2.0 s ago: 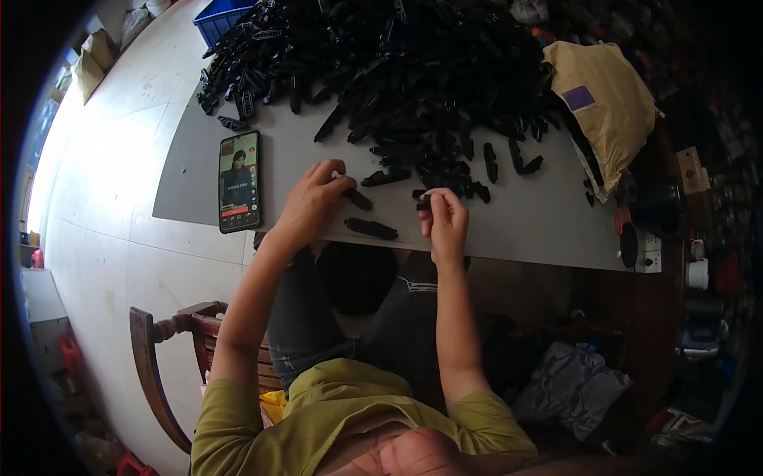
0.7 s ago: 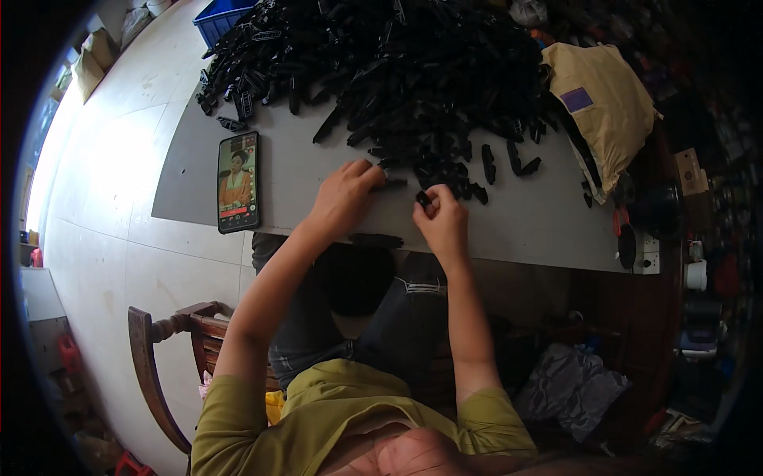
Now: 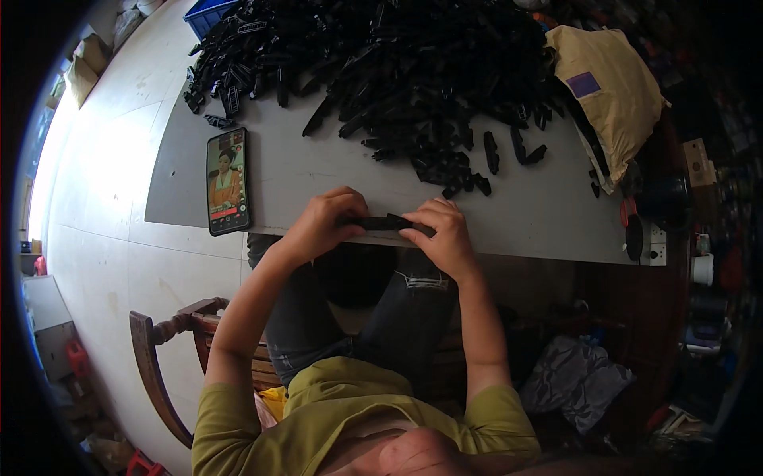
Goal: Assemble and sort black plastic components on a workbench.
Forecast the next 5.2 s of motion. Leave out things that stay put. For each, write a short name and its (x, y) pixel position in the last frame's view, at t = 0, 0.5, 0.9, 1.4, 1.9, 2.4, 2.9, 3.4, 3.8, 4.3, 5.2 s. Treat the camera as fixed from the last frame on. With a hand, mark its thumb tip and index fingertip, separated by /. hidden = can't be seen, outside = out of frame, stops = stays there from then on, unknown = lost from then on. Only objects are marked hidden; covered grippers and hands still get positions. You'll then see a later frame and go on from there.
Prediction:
long black plastic part: hidden hidden (377, 177) (378, 211) (377, 214) (379, 227) (379, 227) hidden hidden hidden hidden
small black plastic clip: (452, 189) (452, 190) (437, 213) (406, 206) (401, 220) hidden hidden hidden hidden hidden hidden
long black plastic part: hidden hidden (385, 145) (385, 145) (385, 145) (384, 157) (376, 207) (385, 218) (377, 221) (375, 228) (375, 228)
small black plastic clip: hidden hidden hidden hidden hidden (423, 177) (408, 212) (407, 223) hidden hidden hidden
long black plastic part: hidden hidden hidden hidden hidden hidden hidden hidden hidden (390, 180) (390, 219)
small black plastic clip: hidden hidden hidden hidden hidden hidden (407, 166) (407, 166) (407, 166) (423, 202) hidden
left hand: (359, 232)/(362, 217) (385, 186)/(386, 170) (362, 191)/(364, 174) (368, 198)/(373, 193) (367, 225)/(374, 205) (378, 163)/(375, 147) (366, 214)/(374, 200) unknown
right hand: (404, 230)/(407, 214) (454, 195)/(452, 182) (427, 217)/(432, 198) (399, 217)/(407, 202) (386, 226)/(394, 211) (418, 181)/(433, 177) (404, 216)/(409, 201) (407, 233)/(412, 215) (401, 218)/(399, 200) (423, 209)/(427, 194) (425, 179)/(447, 176)

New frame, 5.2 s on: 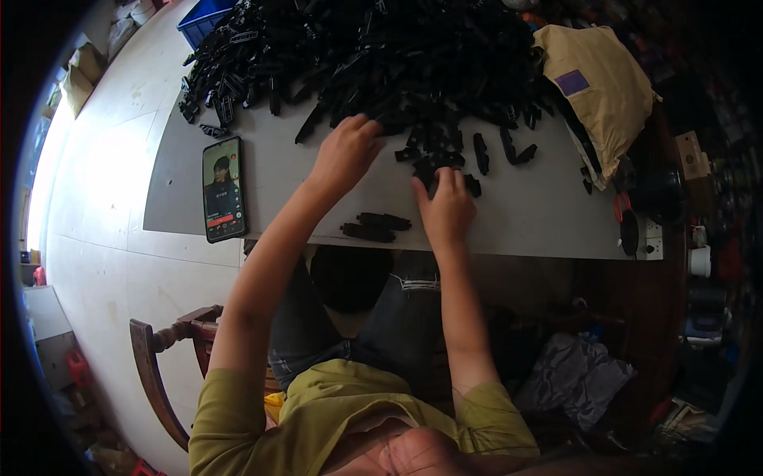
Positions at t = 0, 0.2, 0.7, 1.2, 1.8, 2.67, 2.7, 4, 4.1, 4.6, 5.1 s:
long black plastic part: hidden (373, 135) (373, 206) (378, 225) (378, 225) hidden hidden hidden hidden hidden hidden
small black plastic clip: (434, 186) (437, 188) (403, 210) hidden hidden hidden hidden hidden hidden hidden hidden
long black plastic part: hidden hidden hidden (347, 122) (376, 195) (373, 243) (373, 243) (373, 243) (373, 243) hidden hidden
small black plastic clip: hidden hidden hidden (410, 161) (397, 198) hidden hidden hidden hidden hidden hidden
long black plastic part: (310, 125) (310, 125) (310, 125) (310, 125) (310, 125) (301, 136) (301, 137) (373, 206) (377, 208) (375, 240) (375, 240)
small black plastic clip: hidden hidden hidden hidden (460, 181) (458, 182) (459, 182) (397, 209) (397, 210) hidden hidden
long black plastic part: hidden hidden hidden hidden hidden hidden hidden hidden hidden (385, 136) (374, 204)
small black plastic clip: hidden hidden hidden hidden (471, 187) (471, 187) (471, 187) (471, 187) (471, 187) (467, 191) (396, 202)
left hand: (378, 158)/(378, 145) (367, 147)/(367, 139) (355, 210)/(361, 196) (349, 140)/(350, 124) (361, 204)/(370, 185) (301, 145)/(297, 132) (299, 150)/(295, 137) (360, 215)/(367, 201) (364, 215)/(369, 201) (383, 145)/(379, 129) (359, 214)/(363, 200)
right hand: (416, 182)/(437, 178) (426, 190)/(438, 188) (397, 216)/(402, 203) (416, 170)/(414, 155) (388, 202)/(388, 180) (454, 184)/(464, 170) (456, 184)/(465, 170) (392, 220)/(393, 200) (388, 220)/(390, 201) (466, 193)/(470, 175) (396, 209)/(397, 189)

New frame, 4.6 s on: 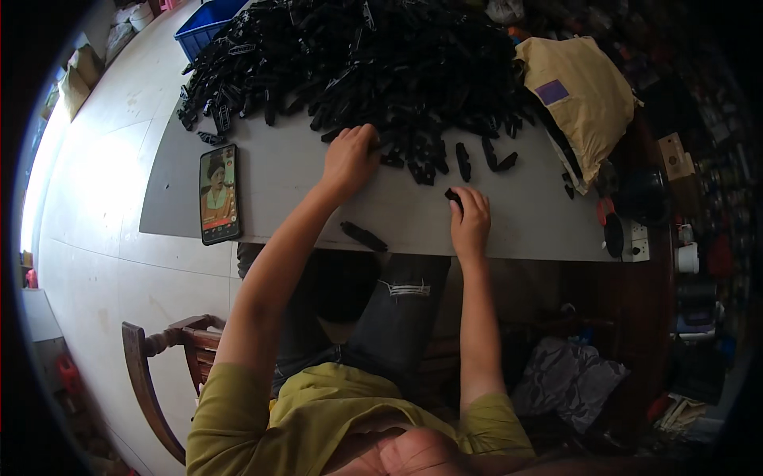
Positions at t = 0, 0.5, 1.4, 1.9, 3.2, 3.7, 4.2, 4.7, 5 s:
long black plastic part: (376, 143) (365, 202) (373, 228) (373, 228) (373, 228) (373, 228) hidden hidden hidden
small black plastic clip: (454, 198) (386, 208) hidden hidden hidden hidden hidden hidden hidden
long black plastic part: hidden hidden (346, 146) (373, 191) (383, 225) (383, 225) (383, 225) (383, 225) hidden
small black plastic clip: hidden hidden (414, 184) (393, 208) hidden hidden hidden hidden hidden
long black plastic part: hidden hidden hidden hidden (378, 188) (383, 202) (386, 226) stops
small black plastic clip: hidden hidden hidden hidden (423, 208) (402, 212) hidden hidden hidden
long black plastic part: hidden hidden hidden hidden hidden hidden (387, 131) (378, 196) (372, 209)
small black plastic clip: hidden hidden hidden hidden (419, 168) (419, 168) (418, 160) (414, 185) (396, 204)
left hand: (374, 156)/(371, 140) (352, 220)/(355, 206) (343, 163)/(342, 144) (354, 208)/(360, 192) (361, 202)/(366, 189) (364, 208)/(369, 198) (374, 137)/(377, 126) (368, 217)/(375, 209) (365, 219)/(369, 204)
right hand: (454, 201)/(458, 183) (386, 216)/(387, 196) (413, 187)/(412, 166) (387, 216)/(389, 195) (414, 211)/(421, 196) (386, 212)/(390, 195) (398, 175)/(403, 164) (410, 193)/(412, 179) (397, 213)/(402, 196)

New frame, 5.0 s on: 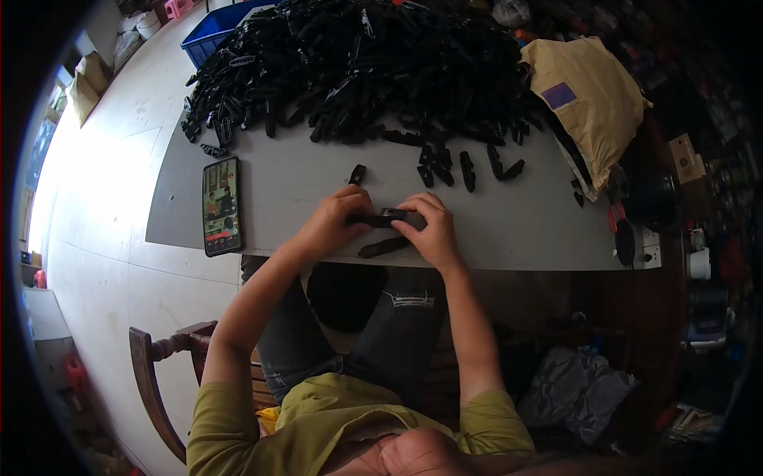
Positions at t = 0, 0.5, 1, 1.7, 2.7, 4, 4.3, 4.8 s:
small black plastic clip: (356, 175) (356, 175) (360, 179) (414, 216) (398, 223) hidden hidden hidden
long black plastic part: hidden hidden hidden hidden (376, 226) (365, 257) stops
long black plastic part: hidden hidden hidden hidden (369, 193) (369, 193) (361, 202) (368, 222)
small black plastic clip: hidden hidden hidden hidden hidden (430, 178) (445, 185) (393, 226)
black smartphone: (222, 206) (222, 206) (212, 196) (206, 189) stops
left hand: (365, 230)/(369, 216) (359, 240)/(365, 218) (241, 229)/(192, 203) (365, 165)/(373, 125) (365, 236)/(371, 220) (361, 235)/(366, 216) (362, 214)/(364, 196) (359, 233)/(364, 217)
right hand: (398, 224)/(403, 207) (383, 240)/(387, 227) (355, 186)/(358, 161) (406, 214)/(420, 206) (392, 229)/(396, 210) (415, 191)/(423, 175) (441, 188)/(443, 173) (388, 234)/(389, 213)

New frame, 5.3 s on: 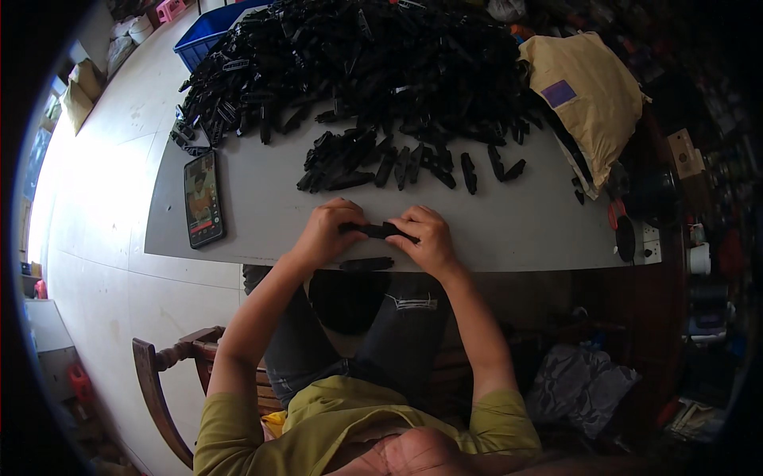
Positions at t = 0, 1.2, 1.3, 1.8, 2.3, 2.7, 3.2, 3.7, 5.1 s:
long black plastic part: (372, 230) (369, 251) stops
long black plastic part: (352, 180) (352, 180) (354, 177) (364, 217) (369, 221) (376, 239) stops
small black plastic clip: hidden hidden (445, 172) (392, 212) (395, 220) hidden hidden hidden hidden
long black plastic part: (385, 168) (385, 168) (385, 168) (385, 168) (385, 168) (386, 168) (377, 213) (381, 216) (386, 231)
small black plastic clip: hidden hidden hidden hidden hidden (431, 163) (433, 188) (408, 219) hidden
long black plastic part: hidden hidden hidden hidden hidden hidden (368, 170) (368, 170) (380, 206)
left hand: (360, 238)/(364, 223) (347, 210)/(347, 193) (344, 191)/(343, 179) (354, 224)/(358, 209) (357, 228)/(360, 214) (370, 196)/(381, 182) (368, 219)/(372, 201) (369, 223)/(372, 207) (368, 213)/(374, 197)
right hand: (389, 241)/(390, 223) (426, 187)/(433, 173) (441, 175)/(447, 163) (391, 215)/(391, 197) (390, 230)/(388, 209) (423, 181)/(425, 168) (433, 193)/(429, 179) (401, 227)/(404, 206) (400, 218)/(402, 197)

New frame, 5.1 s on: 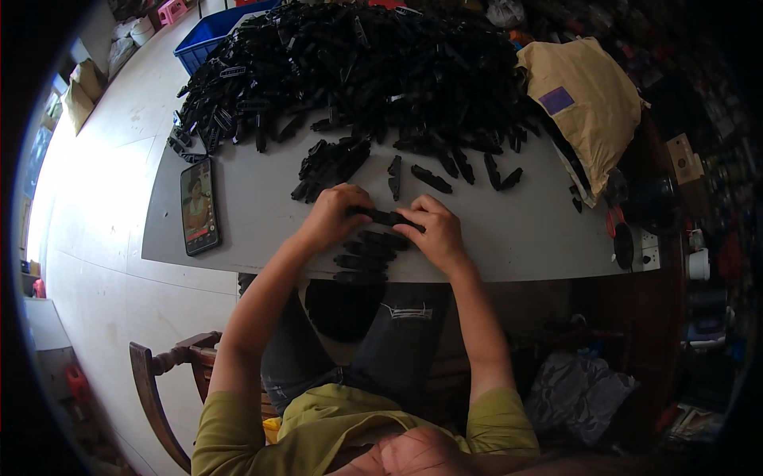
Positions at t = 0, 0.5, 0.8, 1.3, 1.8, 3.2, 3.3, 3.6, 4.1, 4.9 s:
left hand: (365, 222)/(371, 206) (350, 264)/(353, 251) (355, 263)/(353, 258) (344, 274)/(345, 267) (344, 273)/(341, 262) (374, 238)/(401, 221) (367, 233)/(394, 216) (287, 230)/(293, 218) (294, 265)/(287, 249) (327, 256)/(336, 235)
right hand: (397, 227)/(399, 206) (480, 209)/(480, 197) (564, 195)/(575, 190) (575, 157)/(586, 165) (553, 139)/(564, 139) (459, 161)/(461, 145) (466, 178)/(466, 162) (463, 261)/(465, 244) (383, 272)/(380, 252) (440, 249)/(453, 238)

